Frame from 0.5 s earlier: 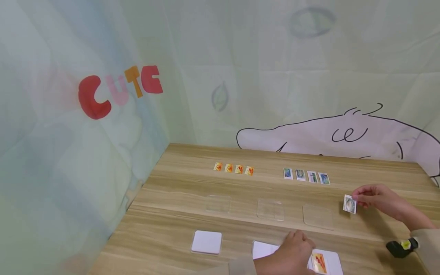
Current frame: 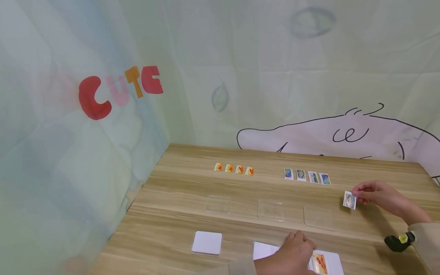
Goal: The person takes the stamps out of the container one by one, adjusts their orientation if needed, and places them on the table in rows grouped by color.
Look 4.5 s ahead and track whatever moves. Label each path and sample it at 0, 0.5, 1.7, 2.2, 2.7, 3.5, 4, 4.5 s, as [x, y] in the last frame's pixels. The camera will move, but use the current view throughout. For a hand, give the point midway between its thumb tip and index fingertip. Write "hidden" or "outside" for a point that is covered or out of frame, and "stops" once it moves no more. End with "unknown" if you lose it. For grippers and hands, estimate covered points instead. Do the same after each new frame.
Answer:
white-bordered grey-green stamp: [350, 200] [351, 197] [345, 188] [343, 184] [341, 182] [337, 181] stops
right hand: [342, 194] [344, 190] [337, 180] [335, 178] [332, 176] [328, 175] stops

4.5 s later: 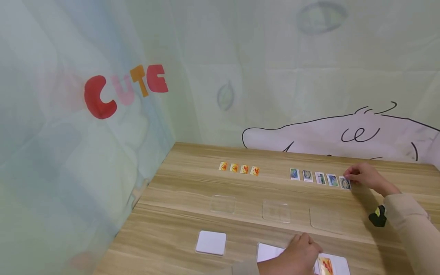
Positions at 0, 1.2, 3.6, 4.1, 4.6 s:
right hand: [334, 177] [335, 176] [332, 184] [332, 193] [332, 203]

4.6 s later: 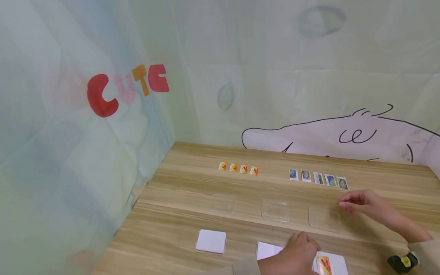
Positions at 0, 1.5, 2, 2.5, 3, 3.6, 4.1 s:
right hand: [330, 203] [323, 227] [321, 235] [318, 242] [318, 245] [317, 250] [316, 252]

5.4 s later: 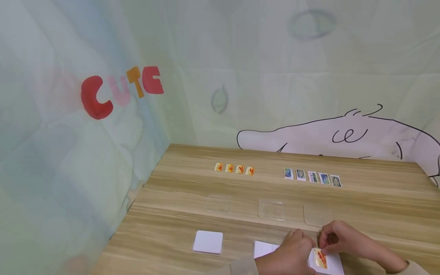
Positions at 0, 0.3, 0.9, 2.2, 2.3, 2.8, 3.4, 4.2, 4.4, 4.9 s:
yellow and red stamp: [321, 258] [321, 258] [322, 257] [323, 257] [323, 257] [325, 255] [326, 253] [327, 247] [327, 245] [326, 238]
right hand: [310, 247] [311, 246] [311, 246] [311, 245] [312, 245] [314, 244] [318, 243] [319, 238] [319, 236] [319, 229]

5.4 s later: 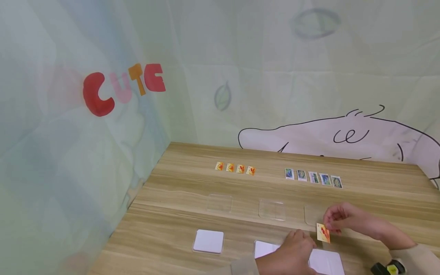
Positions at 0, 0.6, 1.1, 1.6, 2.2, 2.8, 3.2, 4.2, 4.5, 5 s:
yellow and red stamp: [323, 233] [318, 224] [315, 216] [309, 211] [304, 205] [296, 198] [293, 194] [284, 185] [282, 183] [278, 179]
right hand: [316, 223] [312, 215] [309, 208] [303, 203] [297, 198] [289, 191] [286, 188] [278, 180] [276, 179] [272, 175]

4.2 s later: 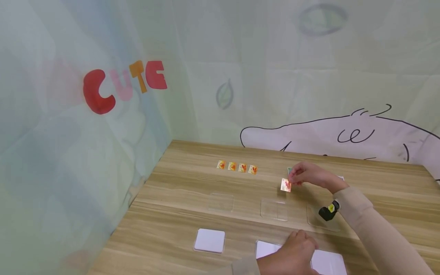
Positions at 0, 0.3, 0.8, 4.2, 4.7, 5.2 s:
yellow and red stamp: [286, 185] [284, 183] [280, 179] [265, 171] stops
right hand: [280, 180] [278, 178] [275, 174] [258, 168] [258, 167] [261, 165]

